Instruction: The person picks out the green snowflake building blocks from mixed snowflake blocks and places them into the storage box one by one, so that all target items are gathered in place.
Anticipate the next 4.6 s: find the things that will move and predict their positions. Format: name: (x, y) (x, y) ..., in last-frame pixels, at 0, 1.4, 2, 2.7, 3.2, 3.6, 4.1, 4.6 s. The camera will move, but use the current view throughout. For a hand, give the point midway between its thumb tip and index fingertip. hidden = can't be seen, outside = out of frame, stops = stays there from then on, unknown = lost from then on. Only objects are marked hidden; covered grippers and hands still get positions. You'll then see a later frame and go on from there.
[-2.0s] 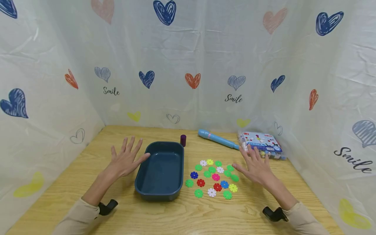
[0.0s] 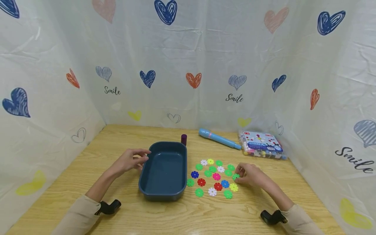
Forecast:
green snowflake block: (236, 177) (229, 167) (211, 158) (187, 154) (176, 150) (171, 149) (163, 152) (161, 155)
right hand: (235, 180) (228, 166) (209, 157) (186, 153) (175, 148) (170, 147) (162, 151) (159, 154)

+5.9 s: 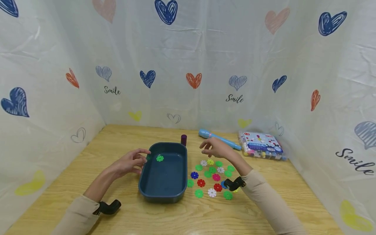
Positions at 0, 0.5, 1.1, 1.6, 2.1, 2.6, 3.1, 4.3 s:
green snowflake block: (231, 168) (231, 168) (231, 168) (231, 169) (232, 169) (231, 165) (227, 160) (196, 148)
right hand: (199, 152) (225, 162) (230, 168) (230, 170) (231, 170) (231, 165) (226, 160) (194, 147)

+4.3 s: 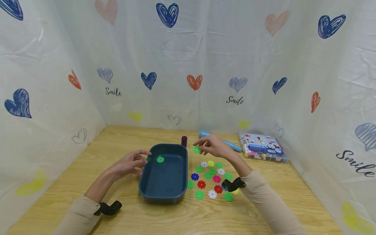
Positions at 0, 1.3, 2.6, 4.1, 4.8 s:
green snowflake block: (197, 149) (165, 157) (159, 166) stops
right hand: (194, 148) (162, 155) (164, 151) (227, 174) (227, 177)

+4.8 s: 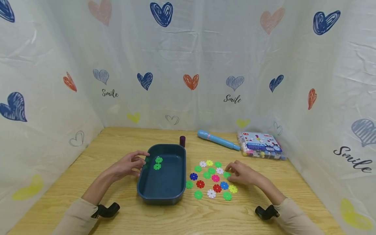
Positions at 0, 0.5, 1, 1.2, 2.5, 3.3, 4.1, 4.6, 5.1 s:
green snowflake block: (227, 174) (228, 175) (228, 175) (228, 175) (202, 160) (168, 156) (156, 166) (156, 172) (155, 173)
right hand: (226, 176) (227, 177) (228, 177) (227, 177) (199, 161) (165, 155) (151, 165) (153, 171) (154, 165)

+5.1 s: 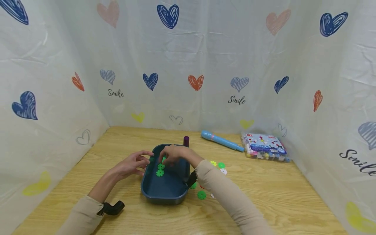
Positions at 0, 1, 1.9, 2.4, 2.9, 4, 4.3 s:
green snowflake block: (222, 165) (222, 165) (222, 165) (221, 165) (223, 166) (223, 160) (208, 155)
right hand: (158, 165) (208, 158) (221, 165) (220, 166) (223, 168) (222, 161) (206, 155)

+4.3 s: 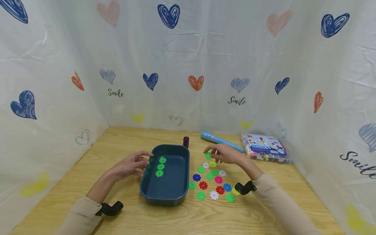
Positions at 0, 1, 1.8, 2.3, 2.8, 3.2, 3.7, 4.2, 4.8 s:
green snowflake block: (208, 155) (168, 161) (160, 174) (157, 178) stops
right hand: (205, 156) (165, 159) (158, 173) (155, 177) (167, 166) (189, 167) (219, 186) (227, 199) (230, 201)

